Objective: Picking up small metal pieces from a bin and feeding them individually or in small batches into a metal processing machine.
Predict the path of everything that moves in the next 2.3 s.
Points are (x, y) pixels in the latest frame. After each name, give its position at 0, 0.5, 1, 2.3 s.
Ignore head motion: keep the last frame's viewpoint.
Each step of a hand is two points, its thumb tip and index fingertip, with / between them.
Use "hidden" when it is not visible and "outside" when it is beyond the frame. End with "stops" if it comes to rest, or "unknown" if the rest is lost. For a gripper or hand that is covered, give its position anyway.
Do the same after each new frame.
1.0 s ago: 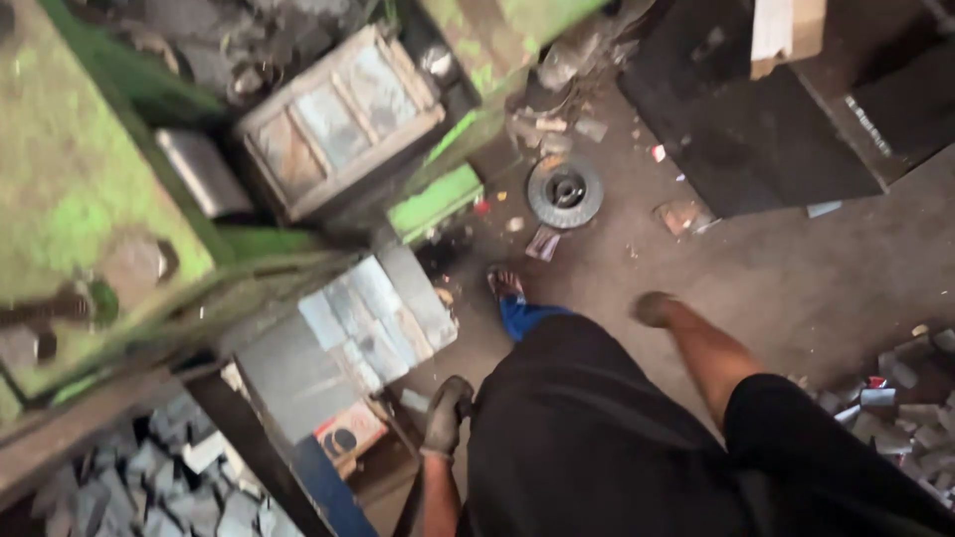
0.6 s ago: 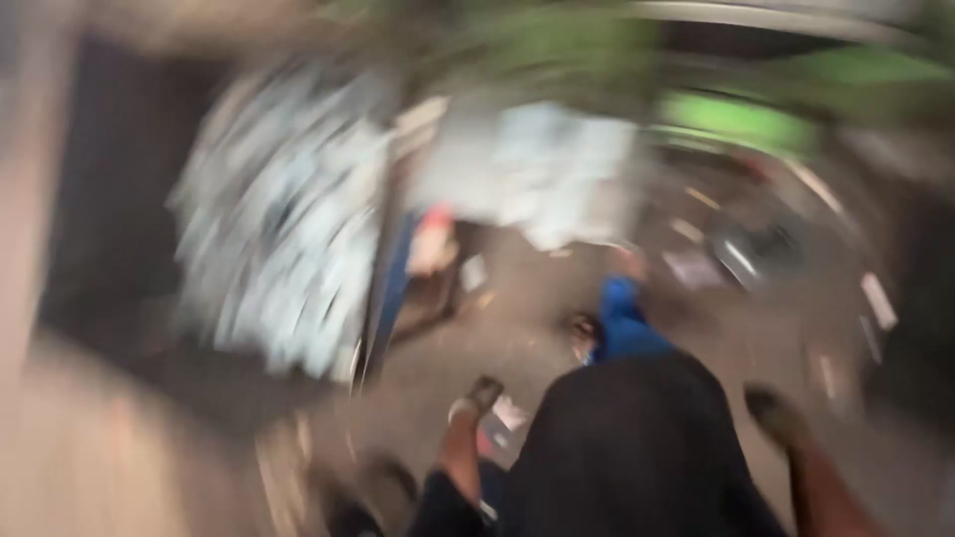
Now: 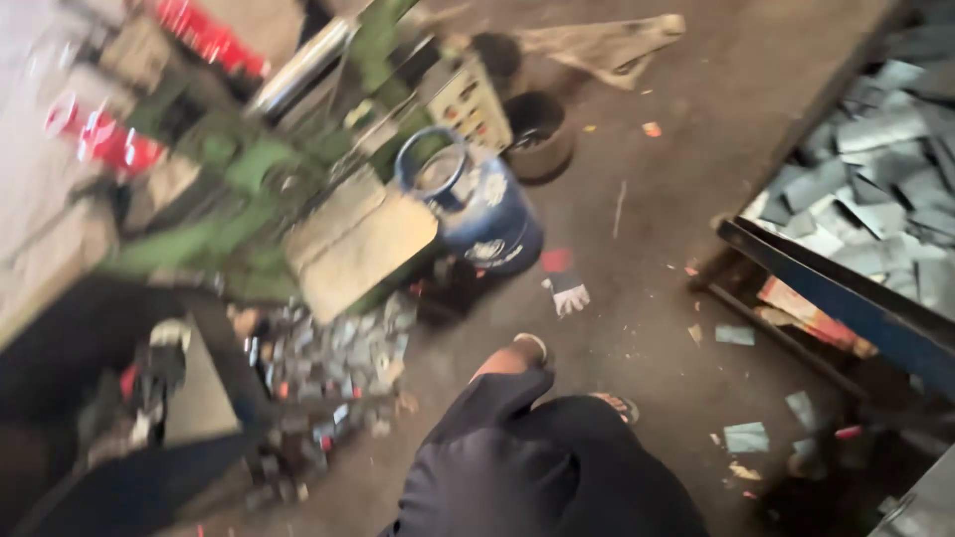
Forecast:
left hand: (584, 359)/(582, 353) (600, 395)/(606, 398) (579, 398)/(565, 398) (641, 453)/(624, 441)

